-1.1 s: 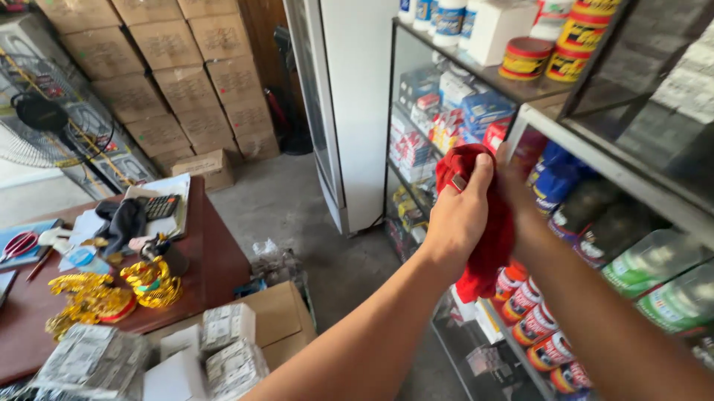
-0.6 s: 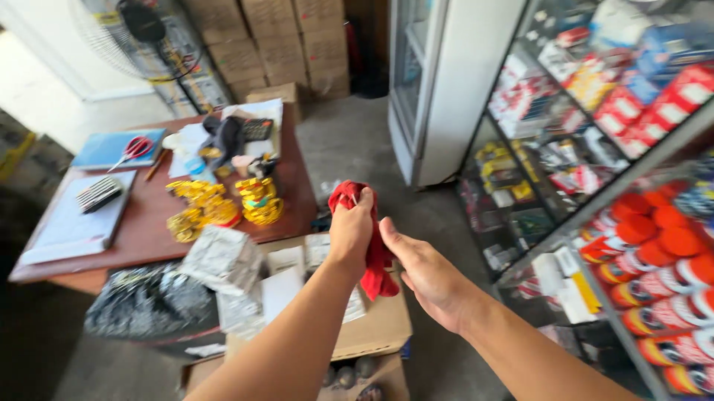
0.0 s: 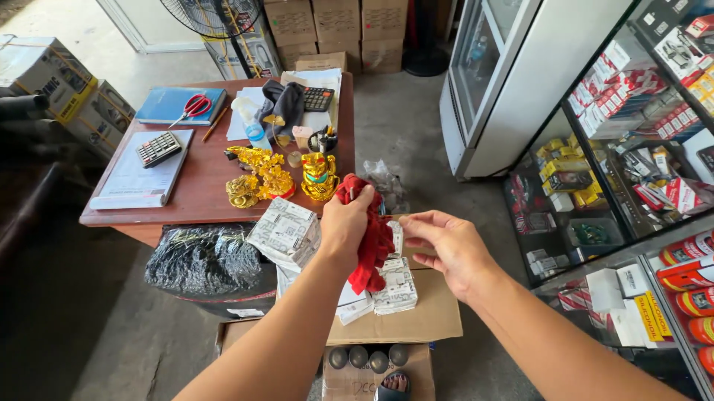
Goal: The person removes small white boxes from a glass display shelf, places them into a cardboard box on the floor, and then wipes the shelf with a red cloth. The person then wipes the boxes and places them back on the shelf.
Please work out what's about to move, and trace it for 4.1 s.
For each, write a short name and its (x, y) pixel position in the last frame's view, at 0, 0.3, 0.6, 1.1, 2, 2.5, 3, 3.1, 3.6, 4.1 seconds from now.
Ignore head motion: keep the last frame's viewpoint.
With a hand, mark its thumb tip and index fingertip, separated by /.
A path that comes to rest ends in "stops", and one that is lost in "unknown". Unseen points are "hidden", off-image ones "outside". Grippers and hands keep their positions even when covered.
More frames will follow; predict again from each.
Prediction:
red cloth: (370, 236) (402, 218) (417, 221) (337, 246) (338, 249) (385, 197) (431, 211) (458, 215) (545, 223) (670, 256)
white patterned Nissan oil filter box: (393, 236) (393, 236) (393, 236) (393, 236) (385, 226) (405, 195) (490, 172) (536, 168) (667, 221) outside
left hand: (370, 187)/(369, 195) (407, 165)/(406, 178) (427, 170)/(422, 183) (347, 201)/(347, 214) (359, 259)/(350, 236) (381, 212)/(381, 191) (445, 121)/(467, 142) (482, 126)/(510, 155) (611, 152)/(621, 180) outside
right hand: (408, 224)/(406, 226) (443, 202)/(435, 203) (453, 207)/(444, 204) (435, 233)/(436, 235) (389, 253)/(398, 204) (399, 225)/(419, 179) (514, 188)/(540, 144) (545, 193)/(605, 142) (645, 248)/outside (679, 281)/outside

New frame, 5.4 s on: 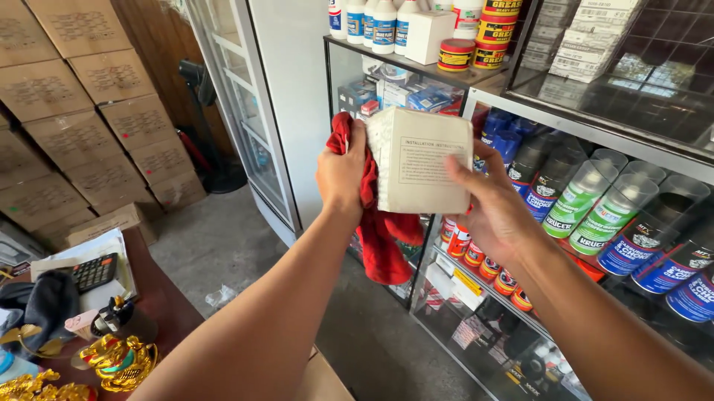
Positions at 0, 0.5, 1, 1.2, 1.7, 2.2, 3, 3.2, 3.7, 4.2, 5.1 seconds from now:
red cloth: (377, 217) (424, 216) (402, 206) (419, 207) (424, 198) (477, 182) (548, 136) (553, 144) (532, 161) (519, 173) (236, 391)
white patterned Nissan oil filter box: (422, 162) (477, 162) (471, 121) (480, 101) (533, 83) (599, 52) (606, 57) (584, 60) (559, 56) (584, 49) hidden
left hand: (363, 123)/(361, 146) (435, 146)/(412, 160) (446, 131)/(417, 119) (430, 121)/(433, 121) (416, 115)/(425, 116) (466, 88)/(473, 108) (557, 94)/(533, 78) (556, 108)/(532, 96) (532, 122)/(511, 110) (504, 97)/(494, 113) (215, 336)/(213, 340)
right hand: (455, 162)/(456, 140) (462, 150)/(473, 140) (482, 133)/(486, 109) (520, 108)/(487, 95) (513, 111)/(483, 106) (543, 105)/(547, 79) (561, 95)/(601, 74) (552, 94)/(588, 74) (542, 79)/(556, 77) (500, 92)/(498, 109) (245, 369)/(246, 370)

